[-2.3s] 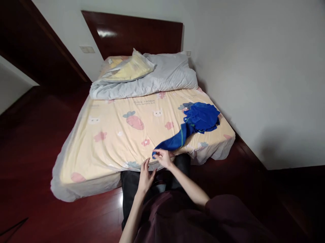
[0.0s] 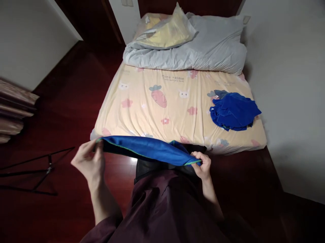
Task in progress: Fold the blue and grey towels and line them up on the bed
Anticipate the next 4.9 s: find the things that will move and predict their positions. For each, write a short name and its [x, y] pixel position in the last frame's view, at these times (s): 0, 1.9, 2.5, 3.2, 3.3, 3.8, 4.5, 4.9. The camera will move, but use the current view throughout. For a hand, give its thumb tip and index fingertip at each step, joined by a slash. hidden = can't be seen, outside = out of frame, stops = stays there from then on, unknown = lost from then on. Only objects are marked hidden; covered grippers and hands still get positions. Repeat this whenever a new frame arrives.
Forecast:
blue towel with green trim: [150, 149] [138, 136] [155, 116] [156, 102] [153, 89] [159, 105] [162, 116] [161, 116]
left hand: [102, 140]/[102, 140] [65, 113]/[61, 111] [55, 96]/[59, 93] [89, 68]/[89, 70] [79, 58]/[79, 59] [118, 116]/[121, 116] [126, 133]/[127, 134] [151, 119]/[151, 114]
right hand: [188, 160]/[195, 164] [211, 125]/[211, 123] [233, 115]/[233, 114] [212, 80]/[212, 78] [215, 77]/[213, 74] [196, 122]/[194, 123] [199, 137]/[196, 137] [157, 118]/[158, 113]

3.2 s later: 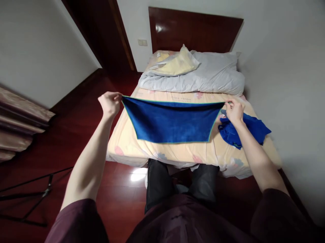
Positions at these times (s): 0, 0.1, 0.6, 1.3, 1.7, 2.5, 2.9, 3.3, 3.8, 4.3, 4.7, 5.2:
blue towel with green trim: [173, 122] [172, 111] [172, 124] [173, 134] stops
left hand: [121, 95]/[120, 97] [116, 89]/[115, 89] [134, 134]/[136, 134] [138, 151]/[139, 152] [164, 137]/[164, 132] [164, 140]/[164, 134] [162, 140]/[162, 134] [155, 138]/[153, 134] [164, 140]/[164, 136] stops
right hand: [226, 104]/[225, 103] [229, 102]/[227, 100] [209, 141]/[206, 141] [212, 156]/[208, 156] [170, 136]/[170, 131] [193, 140]/[195, 135] [197, 141]/[198, 136] [197, 141]/[198, 136] [198, 141]/[198, 136] [164, 131]/[162, 126] [184, 125]/[185, 120] [186, 123]/[187, 118]

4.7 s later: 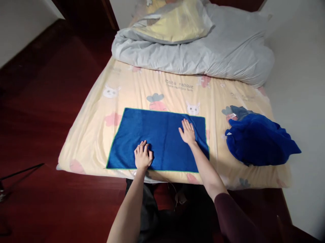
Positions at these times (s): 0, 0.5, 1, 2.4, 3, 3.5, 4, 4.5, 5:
left hand: [150, 150]/[151, 144] [150, 151]/[151, 144] [150, 151]/[151, 144] [136, 129]/[130, 123] [146, 115]/[140, 110] [127, 170]/[120, 160] [131, 200]/[131, 192] [163, 183]/[162, 177] [164, 172]/[165, 168]
right hand: [180, 128]/[182, 121] [183, 126]/[185, 118] [201, 127]/[204, 120] [183, 147]/[184, 138] [183, 147]/[184, 138] [183, 147]/[185, 138] [207, 181]/[212, 170] [204, 200]/[204, 189] [194, 171]/[190, 164]

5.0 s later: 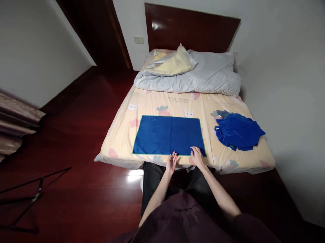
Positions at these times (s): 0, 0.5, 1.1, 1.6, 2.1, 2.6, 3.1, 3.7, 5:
blue towel with green trim: [170, 135] [170, 135] [169, 136] [170, 134] [170, 123] [194, 118] [202, 125] [191, 139] [180, 138]
left hand: [171, 156]/[172, 153] [171, 157]/[170, 154] [171, 158]/[170, 155] [167, 158]/[167, 156] [139, 128]/[141, 129] [138, 83]/[134, 86] [148, 86]/[144, 88] [159, 104]/[154, 107] [160, 150]/[157, 154]
right hand: [192, 151]/[189, 148] [171, 118]/[171, 118] [171, 115]/[171, 115] [175, 107]/[174, 107] [198, 92]/[199, 94] [253, 96]/[250, 90] [268, 115]/[268, 107] [228, 117]/[228, 115] [205, 152]/[208, 152]

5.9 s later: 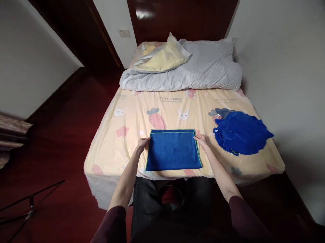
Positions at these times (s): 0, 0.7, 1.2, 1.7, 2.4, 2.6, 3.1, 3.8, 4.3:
blue towel with green trim: [173, 150] [173, 148] [173, 145] stops
left hand: [153, 136]/[150, 140] [152, 129]/[151, 130] [150, 127]/[151, 127] [156, 132]/[153, 127] [148, 156]/[147, 154] [146, 158]/[146, 156] [148, 152]/[147, 152] [150, 127]/[149, 125] [153, 156]/[150, 149]
right hand: [191, 136]/[196, 137] [192, 129]/[194, 130] [192, 128]/[192, 128] [187, 130]/[188, 125] [198, 157]/[199, 154] [199, 158]/[200, 155] [202, 158]/[200, 158] stops

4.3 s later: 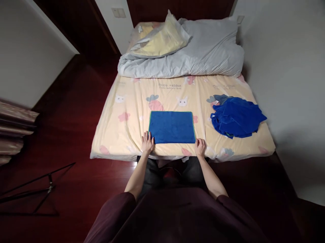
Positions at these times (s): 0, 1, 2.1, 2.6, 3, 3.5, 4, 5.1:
blue towel with green trim: [172, 127] [172, 133] [172, 133] stops
left hand: [154, 139]/[151, 132] [146, 146]/[146, 149] [148, 146]/[147, 145] [148, 144]/[147, 144] [147, 145]/[147, 146] [147, 145]/[147, 146] [148, 147]/[147, 144] [146, 150]/[152, 144]
right hand: [197, 140]/[196, 140] [195, 147]/[197, 149] [194, 146]/[194, 145] [194, 143]/[196, 143] [193, 144]/[196, 146] [194, 143]/[196, 147] [197, 143]/[199, 140] [195, 148]/[191, 144]

